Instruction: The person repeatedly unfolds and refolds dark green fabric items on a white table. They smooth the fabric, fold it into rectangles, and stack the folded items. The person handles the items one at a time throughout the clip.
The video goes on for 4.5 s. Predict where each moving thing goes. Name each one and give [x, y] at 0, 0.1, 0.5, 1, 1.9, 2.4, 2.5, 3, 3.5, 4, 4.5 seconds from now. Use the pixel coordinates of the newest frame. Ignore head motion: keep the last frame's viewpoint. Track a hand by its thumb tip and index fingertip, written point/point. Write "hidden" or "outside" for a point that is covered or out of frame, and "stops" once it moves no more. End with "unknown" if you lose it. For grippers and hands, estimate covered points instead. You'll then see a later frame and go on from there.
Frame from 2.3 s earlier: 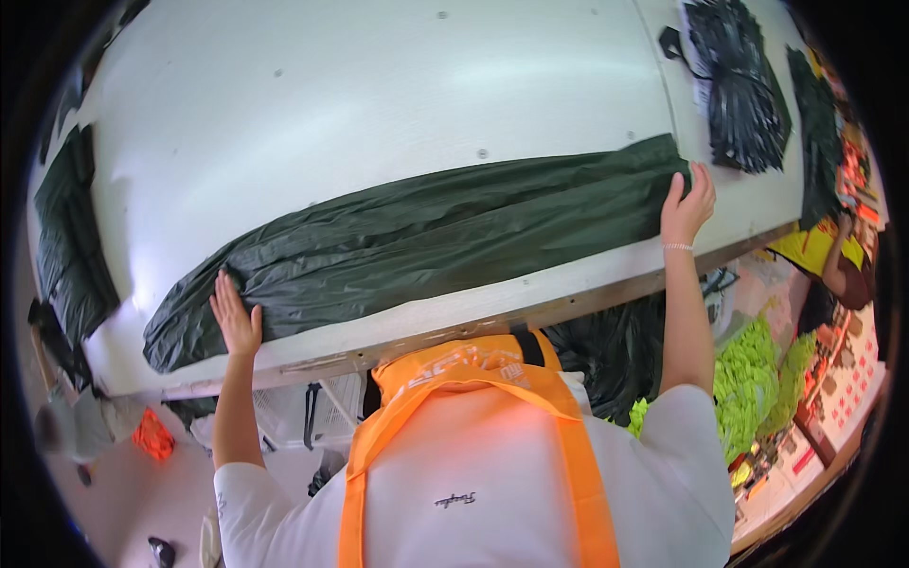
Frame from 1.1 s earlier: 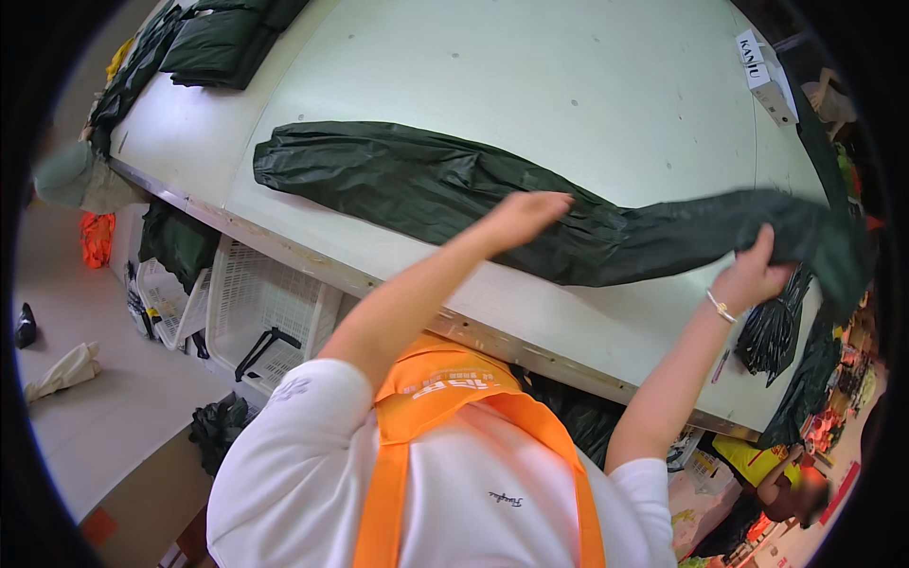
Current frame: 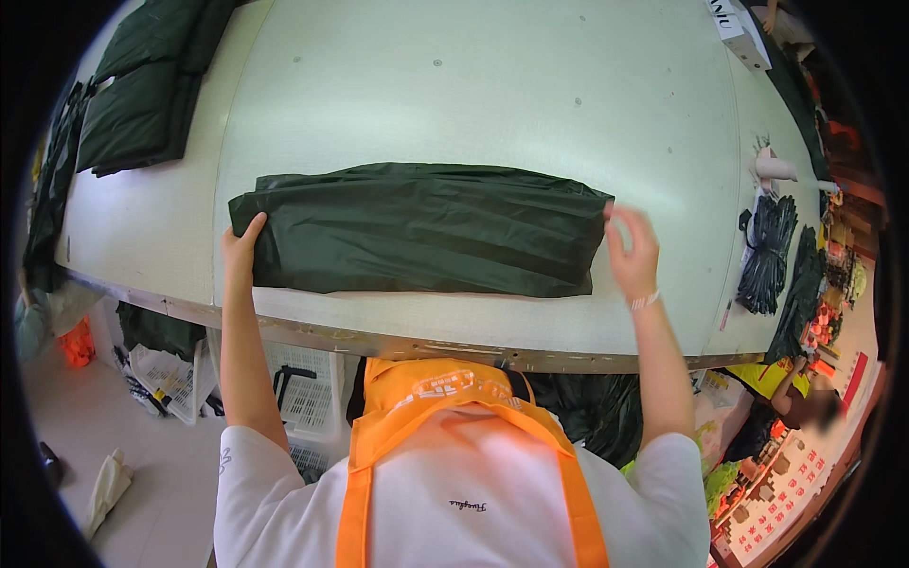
dark green rain pants: [423, 231] [422, 232] [446, 236] [468, 236] [448, 271] [443, 264] [452, 250] [425, 238] [423, 204] [472, 212] [475, 211]
left hand: [262, 215]/[259, 218] [242, 213]/[252, 219] [203, 247]/[218, 240] [203, 237]/[222, 237] [529, 219]/[528, 217] [396, 219]/[386, 184] [334, 237]/[308, 201] [323, 202]/[299, 170] [473, 229]/[457, 192] [440, 250]/[468, 248] [471, 308]/[463, 305]
right hand: [609, 220]/[610, 216] [604, 202]/[606, 207] [594, 260]/[607, 259] [591, 245]/[601, 248] [555, 222]/[556, 226] [583, 233]/[580, 227] [579, 222]/[582, 220] [544, 257]/[556, 218] [566, 243]/[576, 232] [565, 174]/[540, 190] [535, 261]/[548, 244]

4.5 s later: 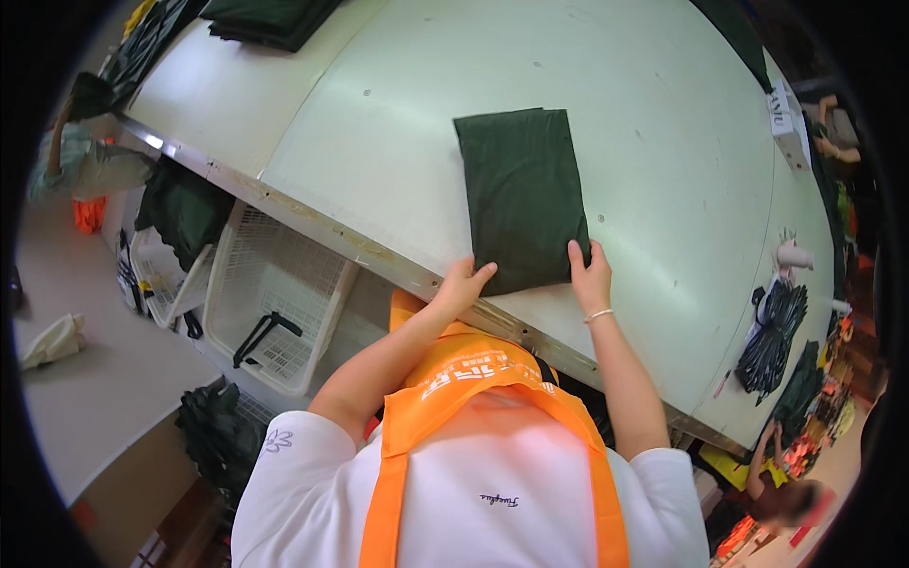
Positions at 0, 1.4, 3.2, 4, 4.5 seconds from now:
dark green rain pants: [523, 199] [509, 2] outside stops
left hand: [499, 267]/[490, 268] outside unknown
right hand: [569, 244]/[582, 239] [530, 5]/[522, 8] [500, 215]/[502, 206] [609, 395]/[610, 385] [575, 428]/[580, 419]

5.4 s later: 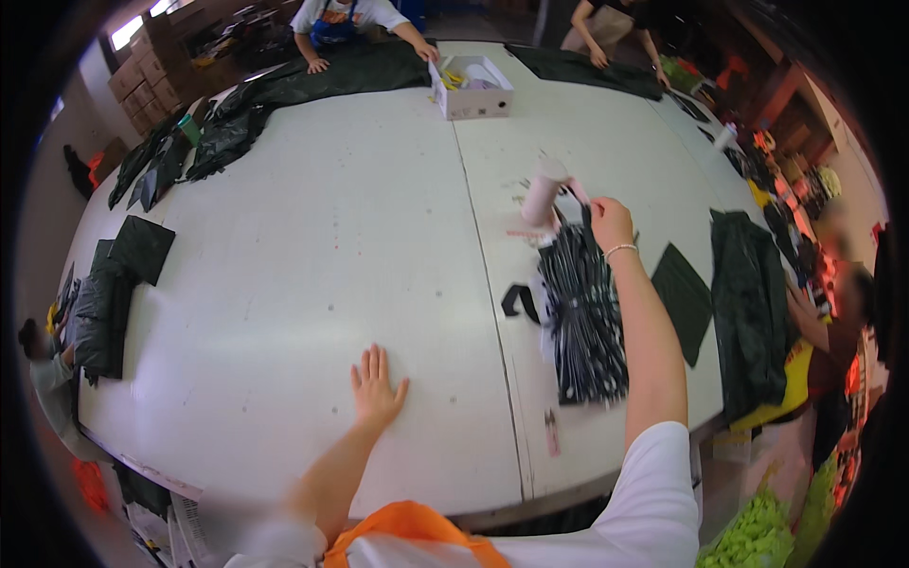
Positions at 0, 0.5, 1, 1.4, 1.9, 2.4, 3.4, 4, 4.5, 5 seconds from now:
dark green rain pants: hidden hidden hidden hidden hidden hidden [600, 530] [661, 565] [212, 369] [213, 411]
left hand: [406, 381]/[381, 350] [414, 386]/[390, 355] [411, 400]/[387, 364] [408, 401]/[385, 365] [409, 402]/[386, 366] [408, 401]/[385, 366] [381, 366]/[365, 339] [393, 384]/[380, 357] [198, 393]/[235, 395] [176, 418]/[190, 419]
right hand: [593, 207]/[595, 207] [581, 207]/[590, 208] [658, 154]/[639, 155] [671, 164]/[646, 157] [656, 163]/[631, 159] [598, 197]/[606, 192] [582, 539]/[593, 538] outside [185, 510]/[160, 484] [334, 534]/[326, 504]

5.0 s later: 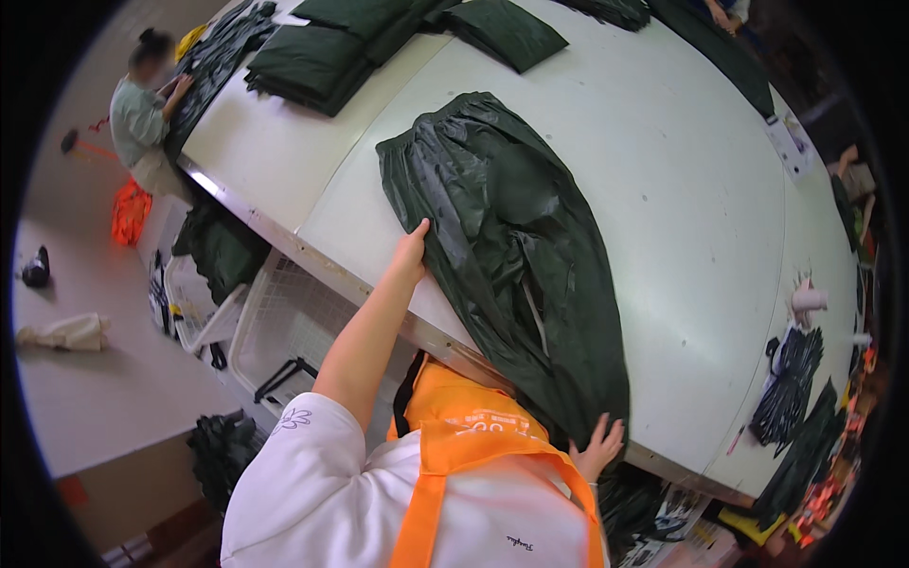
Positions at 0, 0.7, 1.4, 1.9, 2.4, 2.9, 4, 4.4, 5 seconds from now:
dark green rain pants: [518, 248] [461, 294] [375, 203] [392, 209] [401, 209] [452, 256] [556, 268] [614, 247] [566, 231]
left hand: [424, 217]/[434, 227] [329, 217]/[341, 217] [322, 209]/[304, 192] [349, 226]/[340, 208] [327, 203]/[312, 192] [387, 215]/[366, 189] [422, 230]/[400, 187] [403, 232]/[404, 194] [397, 233]/[411, 186]
right hand: [571, 444]/[603, 416] [698, 406]/[698, 400] [446, 165]/[418, 130] [345, 202]/[341, 195] [498, 270]/[496, 237] [610, 423]/[620, 422] [717, 346]/[721, 348] [830, 332]/[828, 332] [815, 300]/[821, 287]

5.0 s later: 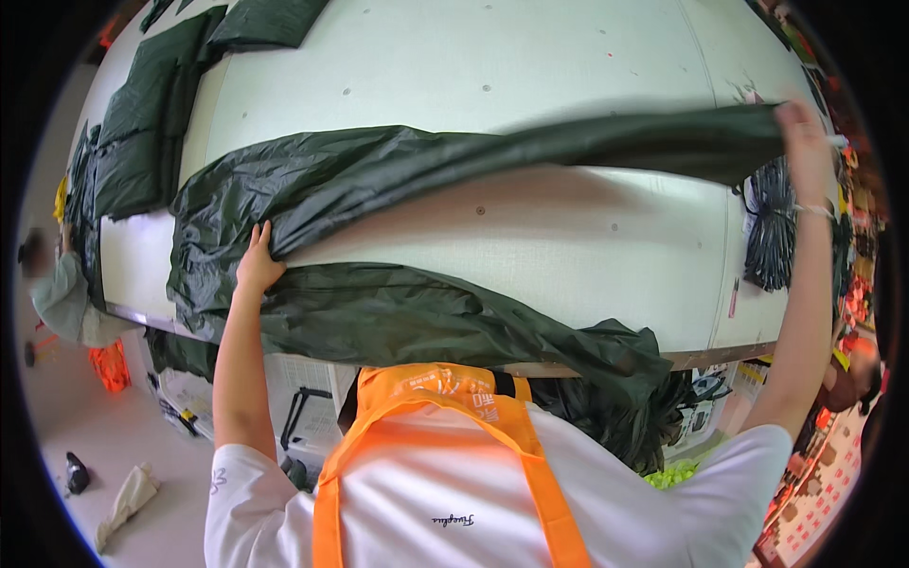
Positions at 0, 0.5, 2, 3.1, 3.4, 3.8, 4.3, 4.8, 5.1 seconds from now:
dark green rain pants: [384, 192] [389, 230] [396, 326] [400, 246] [478, 176] [494, 170] [501, 166] [439, 186] [421, 208]
left hand: [277, 263]/[266, 215] [266, 216]/[254, 202] [160, 297]/[172, 283] [143, 319]/[150, 310] [148, 202]/[160, 186] [303, 257]/[272, 231] [284, 251]/[276, 233] [281, 256]/[275, 243] [262, 303]/[243, 280]
right hand: [773, 124]/[774, 106] [706, 237]/[710, 229] [739, 359]/[731, 346] [803, 351]/[797, 340] [779, 148]/[771, 157] [687, 201]/[690, 200] [707, 151]/[702, 157] [689, 231]/[687, 232] [736, 281]/[737, 275]

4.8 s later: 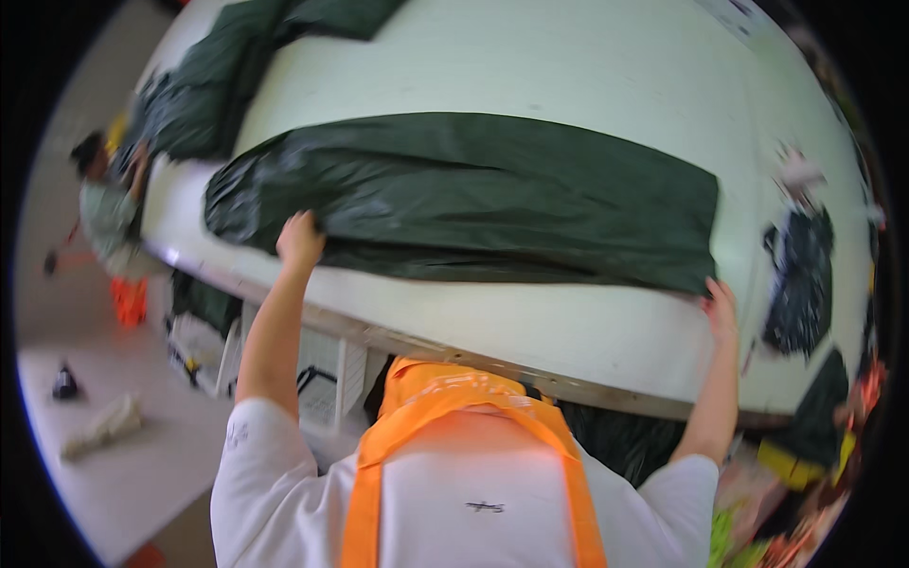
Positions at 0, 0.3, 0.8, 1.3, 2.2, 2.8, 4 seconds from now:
dark green rain pants: [469, 196] [448, 213] [395, 227] [338, 214] [365, 199] [465, 209] [450, 228]
left hand: [315, 234]/[312, 221] [288, 270]/[275, 245] [229, 182]/[220, 188] [234, 170]/[246, 178] [331, 204]/[330, 175] [389, 256]/[391, 208] [285, 247]/[295, 218]
right hand: [709, 280]/[708, 280] [751, 339]/[752, 333] [593, 187]/[605, 177] [392, 181]/[404, 190] [383, 155]/[388, 139] [409, 201]/[426, 168] [660, 350]/[655, 313]

